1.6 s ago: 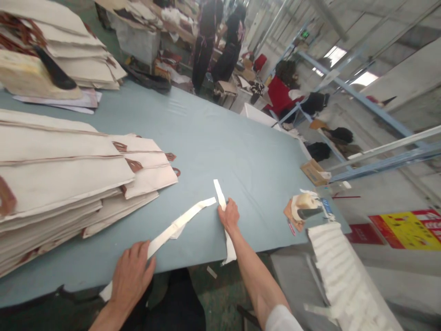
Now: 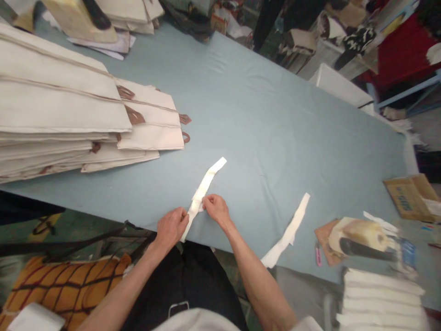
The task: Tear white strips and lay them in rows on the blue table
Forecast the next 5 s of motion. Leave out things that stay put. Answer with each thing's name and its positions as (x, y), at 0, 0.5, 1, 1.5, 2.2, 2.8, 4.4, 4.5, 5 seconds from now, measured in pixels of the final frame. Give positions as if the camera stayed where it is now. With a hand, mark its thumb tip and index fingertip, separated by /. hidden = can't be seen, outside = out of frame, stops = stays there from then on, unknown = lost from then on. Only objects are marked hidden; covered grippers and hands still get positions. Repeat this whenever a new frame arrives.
long bundle of white strips: (197, 200) (201, 200) (203, 201) (211, 205) (210, 208) (232, 193) (293, 77) (271, 110) (187, 205)
short crinkled bundle of white strips: hidden hidden hidden hidden hidden (208, 189) (208, 180) stops
left hand: (189, 215)/(185, 220) (190, 201)/(190, 204) (192, 204)/(193, 208) (198, 209)/(200, 214) (208, 205)/(206, 209) (202, 208)/(198, 209) (206, 186)/(207, 190) (200, 180)/(203, 189) (195, 214)/(199, 206)
right hand: (206, 199)/(203, 202) (202, 223)/(202, 227) (196, 211)/(198, 215) (214, 204)/(212, 212) (209, 204)/(209, 213) (230, 185)/(228, 192) (287, 61)/(285, 79) (268, 87)/(266, 107) (191, 207)/(186, 201)

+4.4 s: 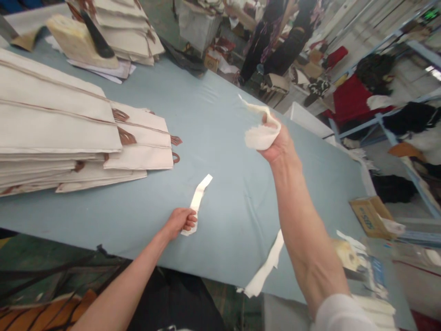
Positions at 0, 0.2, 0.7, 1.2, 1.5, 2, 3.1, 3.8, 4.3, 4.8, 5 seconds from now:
long bundle of white strips: (269, 121) (253, 147) (175, 229) (150, 249) (144, 250) (164, 244) (179, 259) (169, 239) (174, 247) (174, 262) (175, 268)
short crinkled bundle of white strips: (196, 203) (195, 203) (195, 203) (196, 203) (208, 201) (257, 212) (265, 225) stops
left hand: (194, 207)/(195, 212) (188, 202)/(190, 211) (181, 240)/(186, 231) (150, 243)/(157, 241) (148, 244)/(150, 242) (167, 241)/(169, 241) (184, 253)/(186, 241) (169, 247)/(182, 232) (178, 253)/(185, 233) (172, 276)/(182, 267) (168, 295)/(181, 292)
right hand: (264, 110)/(263, 123) (249, 130)/(248, 143) (178, 232)/(172, 224) (191, 217)/(202, 213) (209, 214)/(214, 212) (264, 224)/(268, 226) (238, 239)/(240, 234) (177, 281)/(195, 242) (169, 260)/(167, 269) (174, 244)/(165, 248) (180, 229)/(172, 221)

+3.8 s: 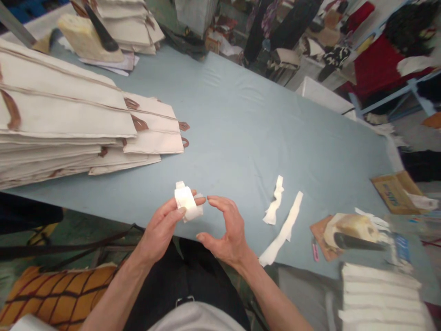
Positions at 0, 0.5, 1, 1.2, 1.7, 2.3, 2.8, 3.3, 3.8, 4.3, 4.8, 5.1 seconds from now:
long bundle of white strips: (186, 201) (191, 211) (192, 228) (193, 228) (196, 216) (189, 224) (200, 211) (204, 201) (193, 219) (188, 222) (187, 228) (184, 230)
left hand: (187, 206)/(196, 197) (194, 214)/(199, 202) (191, 234)/(199, 230) (189, 245)/(200, 246) (190, 251)/(198, 256) (191, 230)/(196, 236) (188, 210)/(215, 217) (203, 217)/(211, 219) (198, 215)/(204, 221) (196, 224)/(197, 235) (193, 229)/(199, 233) (192, 235)/(192, 250)
right hand: (196, 234)/(208, 204) (187, 221)/(186, 231) (190, 215)/(183, 219) (194, 200)/(187, 195) (197, 189)/(185, 188) (202, 180)/(199, 180) (203, 178)/(211, 173) (209, 169)/(218, 164) (212, 195)/(215, 197) (196, 217)/(192, 219) (191, 226)/(189, 219) (193, 228)/(189, 226)

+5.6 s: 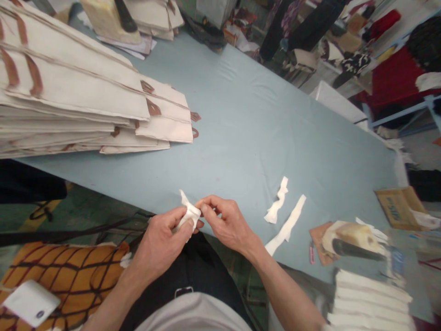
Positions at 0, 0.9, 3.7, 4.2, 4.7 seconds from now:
long bundle of white strips: (190, 214) (194, 198) hidden (157, 175) (143, 190)
left hand: (194, 220)/(194, 231) (201, 200)/(199, 212) unknown
right hand: (204, 207)/(195, 213) (204, 199)/(199, 203) (205, 130)/(208, 125) (217, 123)/(214, 128) (136, 186)/(129, 171)

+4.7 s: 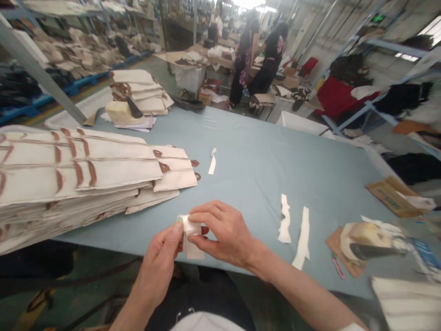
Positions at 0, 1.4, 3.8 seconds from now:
long bundle of white strips: (192, 235) (197, 233) (199, 215)
left hand: (182, 223)/(192, 242) (206, 227)/(205, 240) (197, 204)/(198, 212)
right hand: (189, 234)/(186, 225) (206, 219)/(201, 223) (230, 163)/(229, 165)

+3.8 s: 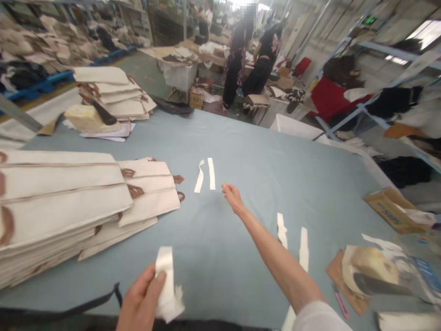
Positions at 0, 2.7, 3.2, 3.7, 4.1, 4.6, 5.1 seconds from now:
long bundle of white strips: (167, 283) hidden hidden (187, 266) (151, 329) outside outside
flat white strip: hidden (242, 149) (228, 169) (228, 173) stops
right hand: (219, 186)/(218, 186) (245, 134)/(243, 137) (225, 183)/(224, 184) (231, 184)/(229, 186) outside outside outside

